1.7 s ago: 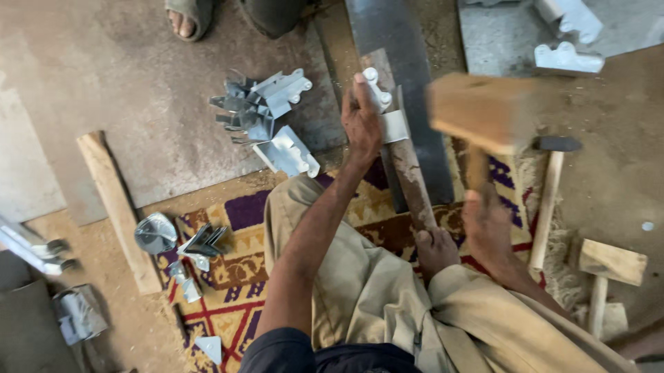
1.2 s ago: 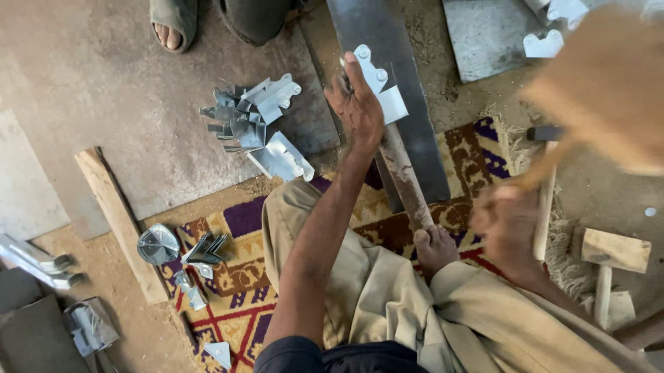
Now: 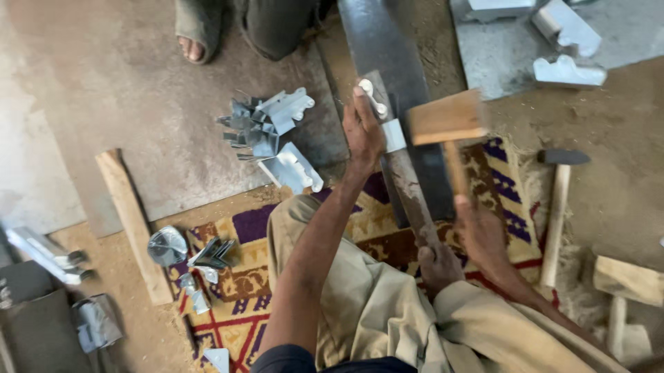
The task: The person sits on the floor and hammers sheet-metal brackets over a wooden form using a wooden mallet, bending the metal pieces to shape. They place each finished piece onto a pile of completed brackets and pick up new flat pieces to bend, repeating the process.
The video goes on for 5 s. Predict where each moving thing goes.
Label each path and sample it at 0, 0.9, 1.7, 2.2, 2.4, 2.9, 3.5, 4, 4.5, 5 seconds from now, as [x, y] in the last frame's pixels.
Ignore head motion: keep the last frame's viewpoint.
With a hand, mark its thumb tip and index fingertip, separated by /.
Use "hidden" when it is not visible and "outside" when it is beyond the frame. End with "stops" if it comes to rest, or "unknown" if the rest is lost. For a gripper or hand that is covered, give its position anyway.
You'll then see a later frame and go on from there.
wooden mallet: [447, 124] [562, 83] [458, 125] [449, 128] [448, 128] [479, 101] [646, 209] [493, 172] [508, 181] [508, 181]
silver sheet-metal bracket: [383, 117] [374, 91] [379, 91] [380, 94] [381, 95] [385, 96] [389, 97] [371, 60] [314, 56] [453, 33]
left hand: [358, 95]/[375, 94] [379, 78]/[348, 62] [355, 74]/[361, 68] [368, 84]/[389, 88] [358, 96]/[389, 95] [361, 93]/[388, 96] [362, 94]/[392, 101] [353, 64]/[358, 47] [279, 43]/[325, 51] [479, 59]/[450, 62]
right hand: [457, 208]/[459, 229] [520, 200]/[494, 216] [461, 206]/[478, 194] [456, 203]/[456, 213] [455, 209]/[455, 215] [480, 208]/[469, 218] [566, 227]/[532, 221] [465, 235]/[466, 241] [419, 250]/[423, 242] [474, 249]/[479, 239]

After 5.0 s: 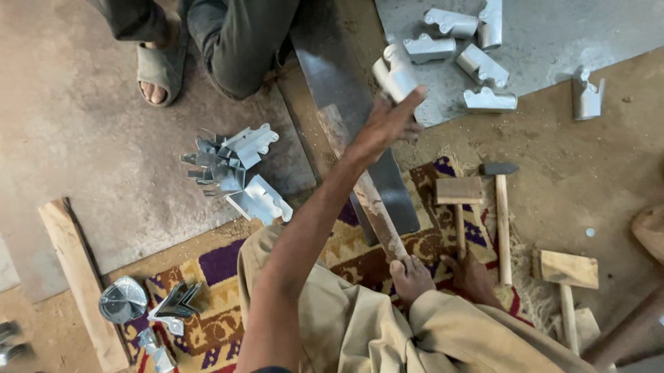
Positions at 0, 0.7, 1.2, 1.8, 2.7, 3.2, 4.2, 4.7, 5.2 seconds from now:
wooden mallet: [460, 195] [460, 195] [460, 195] [460, 195] [460, 195] [460, 195] [421, 143] [445, 187] [440, 174]
silver sheet-metal bracket: [395, 74] [437, 82] stops
silver sheet-metal bracket: [258, 201] [258, 201] [258, 201] [258, 201] [249, 184] [365, 155] [354, 155] [351, 158] [357, 158]
left hand: [419, 91]/[396, 96] [371, 159]/[351, 149] [383, 165]/[354, 147] [245, 181]/[213, 177] [241, 183]/[242, 177] [363, 146]/[356, 132] [319, 110]/[324, 122] [309, 121]/[304, 113] [319, 122]/[318, 140]
right hand: [441, 260]/[443, 250] [433, 255]/[445, 261] [413, 267]/[424, 263] [396, 268]/[402, 263] [448, 266]/[436, 249] [446, 254]/[450, 253] [428, 208]/[430, 211] [376, 248]/[388, 225] [438, 233]/[444, 235]

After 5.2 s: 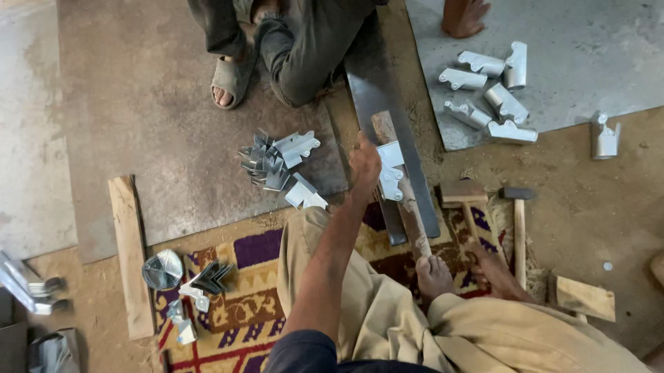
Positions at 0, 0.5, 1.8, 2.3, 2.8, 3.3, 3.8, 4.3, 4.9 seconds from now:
wooden mallet: [464, 196] [491, 102] [439, 154] [458, 136] [487, 157] [442, 140] [434, 137] [418, 161] [450, 222]
left hand: [362, 134]/[357, 151] [359, 137]/[367, 154] [365, 133]/[369, 153] [364, 136]/[367, 144] [365, 143]/[377, 151] [356, 132]/[365, 143] [360, 122]/[386, 128] [365, 126]/[397, 136] [369, 175]/[390, 152]
right hand: [458, 246]/[463, 250] [487, 189]/[473, 206] [460, 197]/[456, 211] [460, 198]/[456, 213] [452, 202]/[447, 215] [452, 192]/[451, 213] [448, 203]/[444, 215] [446, 212]/[447, 211] [468, 286]/[460, 267]

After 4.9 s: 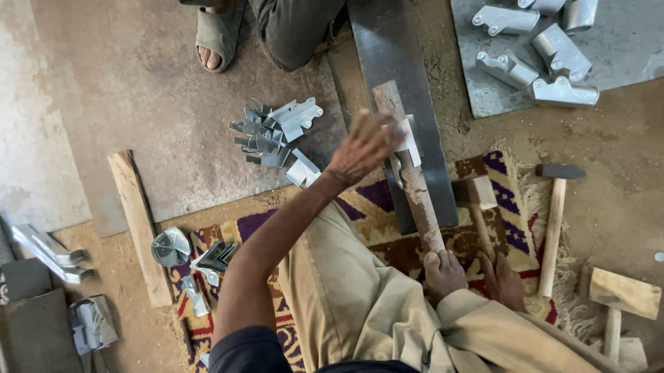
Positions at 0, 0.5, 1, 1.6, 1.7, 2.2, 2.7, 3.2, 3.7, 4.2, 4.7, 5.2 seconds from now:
wooden mallet: [473, 197] [461, 198] [482, 143] [526, 151] [446, 156] [501, 124] [501, 114] [580, 115] [453, 134] [486, 112] [551, 106] [448, 136]
silver sheet-metal bracket: [406, 142] [322, 85] [400, 122] [400, 131] [398, 128] [398, 126] [398, 110] [399, 114] [394, 119] [392, 105] stops
left hand: [378, 151]/[402, 127] [329, 85]/[316, 77] [393, 113]/[383, 97] [377, 105]/[391, 112] [378, 107]/[390, 111] [377, 105]/[377, 95] [378, 110]/[374, 87] [374, 93]/[386, 99] [373, 96]/[386, 103] [375, 94]/[366, 79] [380, 95]/[373, 74] [375, 88]/[382, 83]
right hand: [487, 272]/[480, 251] [470, 252]/[470, 253] [489, 220]/[481, 236] [487, 223]/[480, 239] [480, 222]/[477, 241] [495, 209]/[489, 237] [493, 201]/[484, 211] [501, 205]/[489, 218] [463, 210]/[467, 227] [489, 198]/[483, 207] [493, 204]/[480, 223] [464, 216]/[465, 213]

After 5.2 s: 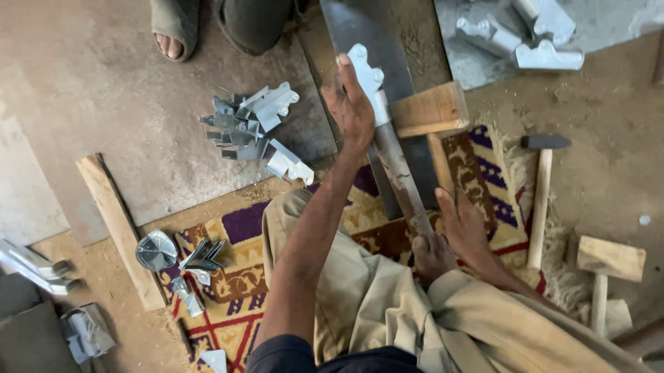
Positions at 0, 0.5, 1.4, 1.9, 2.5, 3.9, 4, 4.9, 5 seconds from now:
wooden mallet: [428, 115] [520, 68] [506, 134] [499, 175] [499, 175] [558, 147] [568, 136] [587, 44] [587, 114]
silver sheet-metal bracket: [369, 83] [366, 88] [365, 88] [329, 30] [473, 7] [473, 14] stops
silver sheet-metal bracket: [288, 164] [288, 164] [288, 164] [288, 164] [288, 164] [331, 127] [363, 123] [376, 124] [379, 125]
left hand: [347, 69]/[355, 63] [348, 83]/[388, 99] [351, 82]/[381, 88] [313, 12]/[351, 29] [508, 31]/[475, 35] [293, 105]/[306, 97] [350, 99]/[330, 87] [327, 76]/[345, 94] [331, 79]/[355, 96]
right hand: [448, 197]/[450, 193] [493, 199]/[479, 203] [480, 204]/[482, 226] [413, 239]/[415, 231] [416, 241]/[423, 233] [500, 194]/[502, 208] [497, 161]/[497, 182] [516, 166]/[488, 161] [471, 177]/[459, 172]

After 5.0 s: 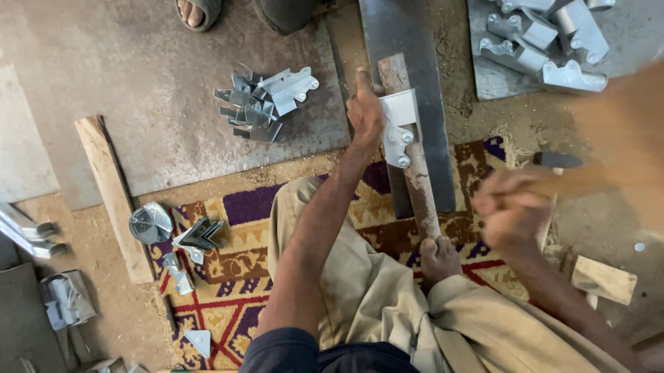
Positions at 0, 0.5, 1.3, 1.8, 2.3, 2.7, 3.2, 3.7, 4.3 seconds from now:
wooden mallet: [628, 145] [464, 83] [515, 74] [624, 100] [449, 88] [432, 110] [500, 107] [469, 174] [461, 175]
silver sheet-metal bracket: [399, 126] [399, 127] [404, 126] [403, 129] [403, 129] [404, 138] [402, 119] [401, 126] [346, 90]
left hand: [359, 72]/[379, 93] [363, 63]/[366, 86] [366, 71]/[382, 84] [365, 86]/[377, 100] [362, 79]/[375, 91] [358, 68]/[385, 77] [368, 64]/[413, 76] [378, 106]/[369, 67] [335, 84]/[337, 84]
right hand: [505, 193]/[490, 186] [479, 171]/[469, 190] [493, 164]/[474, 183] [537, 188]/[513, 185] [469, 173]/[462, 180] [450, 187]/[454, 191] [472, 179]/[469, 178] [476, 239]/[485, 234] [471, 234]/[474, 238]

